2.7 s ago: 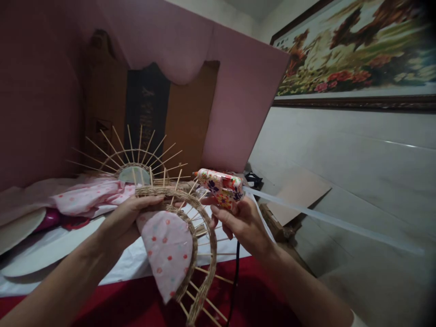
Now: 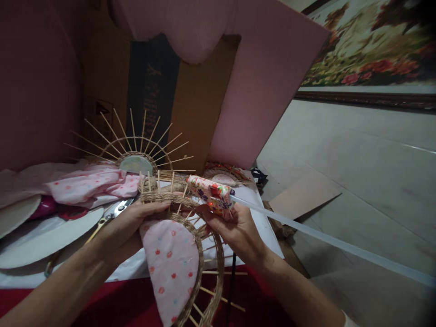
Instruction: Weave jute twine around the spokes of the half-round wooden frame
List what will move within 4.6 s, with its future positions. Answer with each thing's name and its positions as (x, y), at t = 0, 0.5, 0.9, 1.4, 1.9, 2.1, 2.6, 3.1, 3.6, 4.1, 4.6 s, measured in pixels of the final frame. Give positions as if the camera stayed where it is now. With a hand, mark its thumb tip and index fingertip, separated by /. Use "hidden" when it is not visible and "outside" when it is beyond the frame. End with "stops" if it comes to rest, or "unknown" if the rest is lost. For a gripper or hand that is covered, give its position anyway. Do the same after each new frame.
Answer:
half-round spoked frame with jute weave and pink dotted fabric: (180, 256) (177, 252) (174, 249) (175, 250) stops
floral-patterned hot glue gun: (212, 194) (215, 208) (217, 218) (218, 215) (217, 216) (218, 216) (217, 215) (215, 212) (224, 211) (219, 214) (218, 217)
left hand: (175, 206)/(182, 201) (170, 205)/(177, 200) (168, 203)/(173, 199) (169, 202)/(173, 199) (168, 202)/(177, 193) (167, 203)/(177, 195) (169, 203)/(176, 194) (170, 204)/(175, 199) (168, 202)/(176, 197) (169, 203)/(180, 197) (169, 203)/(177, 196)

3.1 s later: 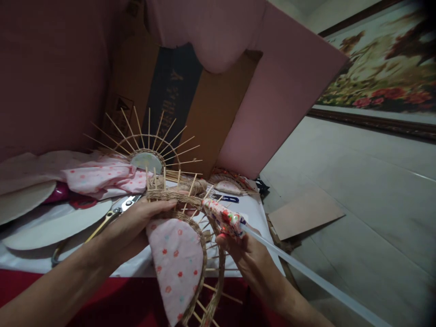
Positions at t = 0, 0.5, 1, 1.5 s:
floral-patterned hot glue gun: (225, 218) (234, 218) (229, 221) (228, 224)
right hand: (220, 235)/(217, 240) (230, 235)/(231, 246) (224, 236)/(226, 249) (221, 236)/(217, 241)

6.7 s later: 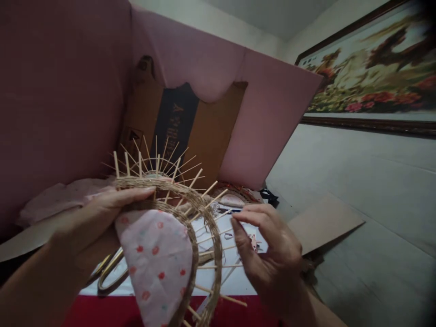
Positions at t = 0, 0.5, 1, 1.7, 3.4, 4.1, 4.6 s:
half-round spoked frame with jute weave and pink dotted fabric: (170, 250) (186, 260) (194, 256) (205, 247) (198, 253) stops
left hand: (155, 201)/(162, 184) (180, 211)/(179, 203) unknown
right hand: (238, 223)/(235, 220) (205, 214)/(211, 212) (214, 214)/(216, 214) (221, 206)/(224, 205) (216, 214)/(212, 209) stops

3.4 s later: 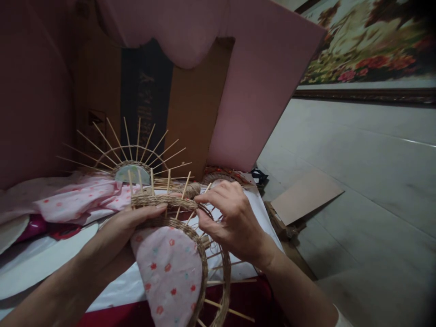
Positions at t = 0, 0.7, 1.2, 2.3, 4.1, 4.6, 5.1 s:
half-round spoked frame with jute weave and pink dotted fabric: (180, 260) (182, 261) (182, 261) (182, 260) hidden (182, 258) (182, 251)
left hand: (173, 211)/(173, 208) (172, 212)/(180, 200) stops
right hand: (200, 210)/(196, 204) (201, 210)/(196, 206) (201, 210)/(196, 206) (202, 208)/(201, 212) (213, 197)/(207, 196) (199, 216)/(191, 217) (230, 189)/(227, 188)

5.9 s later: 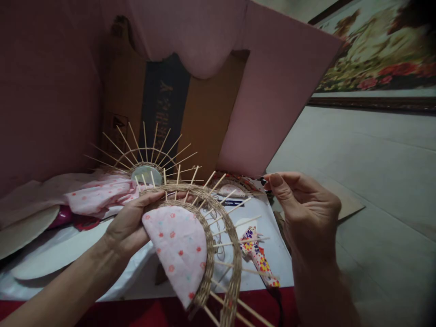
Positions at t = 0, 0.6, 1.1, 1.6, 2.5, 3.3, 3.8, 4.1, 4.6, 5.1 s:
half-round spoked frame with jute weave and pink dotted fabric: (191, 242) (182, 208) (222, 160) (209, 185) (203, 193) (208, 186) (208, 186) (208, 189) (205, 197) (207, 196)
left hand: (168, 196)/(178, 187) (156, 186)/(164, 178) (167, 198)/(175, 177) (155, 186)/(157, 184) (149, 182)/(152, 194) (151, 177)/(161, 181) (167, 185)/(173, 187) (166, 185)/(170, 189) (170, 187)/(169, 190) (169, 190)/(170, 195)
right hand: (271, 179)/(269, 179) (189, 233)/(191, 208) (222, 192)/(223, 181) (222, 192)/(217, 189) (216, 194)/(208, 195) (220, 191)/(216, 187) (219, 191)/(218, 185) (216, 194)/(216, 187) stops

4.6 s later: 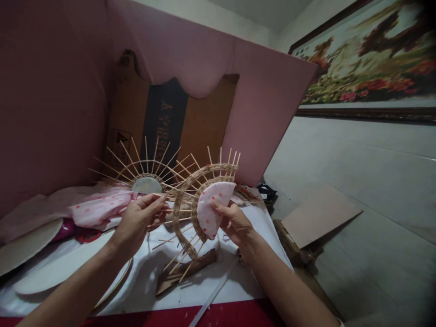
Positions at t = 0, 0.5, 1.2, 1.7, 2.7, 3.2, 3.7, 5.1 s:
half-round spoked frame with jute weave and pink dotted fabric: (204, 205) (206, 204) (207, 205) (211, 206) (206, 211) (212, 207) (212, 206) (221, 180)
left hand: (171, 197)/(170, 199) (170, 199)/(171, 204) (156, 196)/(159, 191) (158, 199)/(162, 193) (171, 201)/(180, 201) (166, 201)/(163, 211) (160, 204)/(154, 215) (201, 214)/(200, 185)
right hand: (213, 203)/(210, 198) (214, 200)/(212, 197) (217, 200)/(217, 196) (221, 199)/(219, 194) (217, 203)/(215, 200) (222, 200)/(219, 196) (222, 199)/(220, 195) (222, 199)/(224, 190)

